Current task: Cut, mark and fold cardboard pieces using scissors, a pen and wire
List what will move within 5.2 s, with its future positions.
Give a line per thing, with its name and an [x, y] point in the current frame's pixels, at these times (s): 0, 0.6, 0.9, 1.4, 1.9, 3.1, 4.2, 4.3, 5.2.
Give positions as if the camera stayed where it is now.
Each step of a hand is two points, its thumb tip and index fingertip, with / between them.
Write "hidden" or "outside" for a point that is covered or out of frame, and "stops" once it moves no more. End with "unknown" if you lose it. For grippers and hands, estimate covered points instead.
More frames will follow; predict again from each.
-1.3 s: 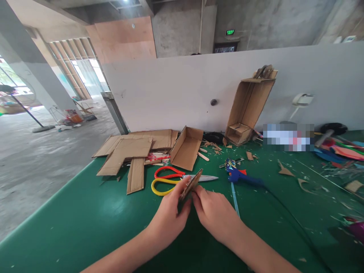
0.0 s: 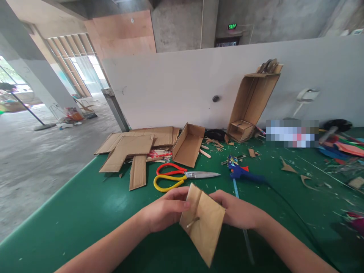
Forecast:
small square cardboard piece: [203, 222] [197, 232] [166, 163] [150, 168] [144, 165] stops
thin pen refill: [193, 222] [193, 232] [198, 188] [197, 200] [200, 207] [217, 189] stops
small folded open cardboard box: [188, 145] [188, 145] [188, 145] [188, 145] [191, 146] [142, 210] [141, 210] [142, 209] [143, 206]
left hand: [193, 208]/[202, 198] [181, 226]/[189, 224] [161, 160]/[162, 158] [156, 171]/[155, 161] [178, 156]/[173, 144] [159, 161]/[164, 157] [161, 165]/[172, 157] [161, 165]/[171, 156] [159, 163]/[166, 156]
right hand: [204, 221]/[210, 225] [212, 211]/[221, 228] [207, 185]/[209, 196] [204, 198]/[201, 200] [206, 201]/[200, 205] [193, 153]/[194, 148] [174, 146]/[179, 146] [174, 146]/[180, 145] [218, 165]/[214, 167]

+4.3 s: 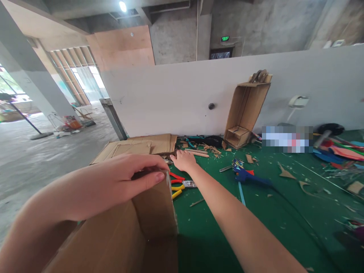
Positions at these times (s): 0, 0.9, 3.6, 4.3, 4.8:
small folded open cardboard box: [134, 227] [139, 222] [172, 204] [190, 173] [176, 177]
blue hot glue gun: [249, 178] [249, 178] [266, 167] [278, 162] [255, 174]
left hand: [155, 178]/[166, 168] [154, 175]/[161, 167] [180, 263]/[167, 190] [192, 202]/[172, 160] [173, 201]/[171, 169]
right hand: [171, 154]/[177, 153] [215, 174]/[211, 176] [271, 169]/[259, 161] [269, 165]/[266, 158] [249, 173]/[241, 167]

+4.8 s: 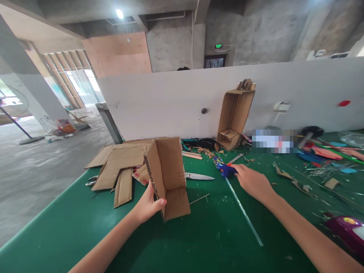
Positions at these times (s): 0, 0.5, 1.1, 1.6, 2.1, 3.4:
thin pen refill: [199, 199] [199, 199] [199, 199] [199, 199] [199, 199] [203, 193]
small folded open cardboard box: [168, 177] [169, 180] [170, 178] [171, 179] [174, 176] [178, 168]
left hand: [165, 200]/[165, 171] [167, 204]/[169, 178] [167, 205]/[166, 173] [168, 205]/[164, 172] [173, 203]/[168, 170] [172, 183]/[174, 174]
right hand: [237, 173]/[231, 167] [235, 164]/[229, 165] [241, 159]/[239, 160] [235, 162]/[232, 161] [249, 165]/[248, 153] [219, 178]/[206, 176]

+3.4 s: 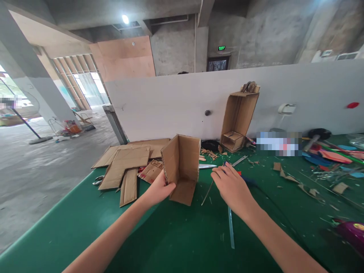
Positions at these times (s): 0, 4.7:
small folded open cardboard box: [182, 168] [180, 160]
left hand: [177, 183]/[178, 174] [209, 177]/[217, 180]
right hand: [223, 180]/[210, 177] [260, 115]/[257, 124]

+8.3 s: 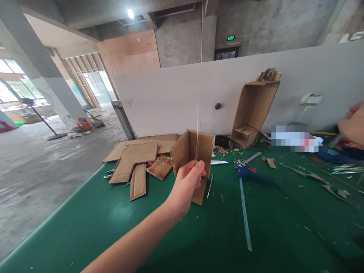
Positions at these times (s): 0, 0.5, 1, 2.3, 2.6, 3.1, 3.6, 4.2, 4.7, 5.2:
bunch of thin wires: [198, 140] [200, 140] [200, 140] [197, 137] [198, 131] [201, 124] [200, 118] [199, 130] [205, 129] [200, 130]
left hand: [202, 162]/[201, 178] [205, 163]/[202, 178] [204, 163]/[203, 180] [204, 164]/[206, 168] [202, 161]/[212, 163] [205, 152]/[212, 144] [206, 143]/[214, 144] [204, 154]/[206, 164] [205, 162]/[198, 142] [202, 159]/[208, 160]

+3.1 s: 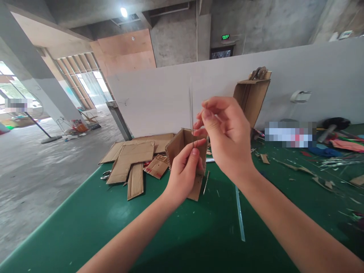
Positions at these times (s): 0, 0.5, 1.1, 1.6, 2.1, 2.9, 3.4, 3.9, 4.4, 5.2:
bunch of thin wires: [192, 121] [192, 115] [191, 127] [197, 126] [193, 127] [188, 128] [192, 126] [194, 127] [190, 130] [188, 128]
teal-handled cutting pliers: hidden hidden hidden hidden hidden hidden hidden hidden [202, 120] [223, 129]
left hand: [197, 148]/[204, 141] [198, 139]/[205, 140] [197, 150]/[200, 160] [198, 158]/[191, 139] [196, 155]/[201, 156] [192, 153]/[196, 153] [193, 154]/[197, 153] [194, 154]/[198, 154] [190, 154]/[195, 155] [190, 153]/[194, 155]
right hand: [203, 114]/[199, 103] [193, 133]/[184, 120] [191, 138]/[187, 137] [196, 138]/[194, 137] [193, 139]/[192, 138] [218, 143]/[217, 147] unknown

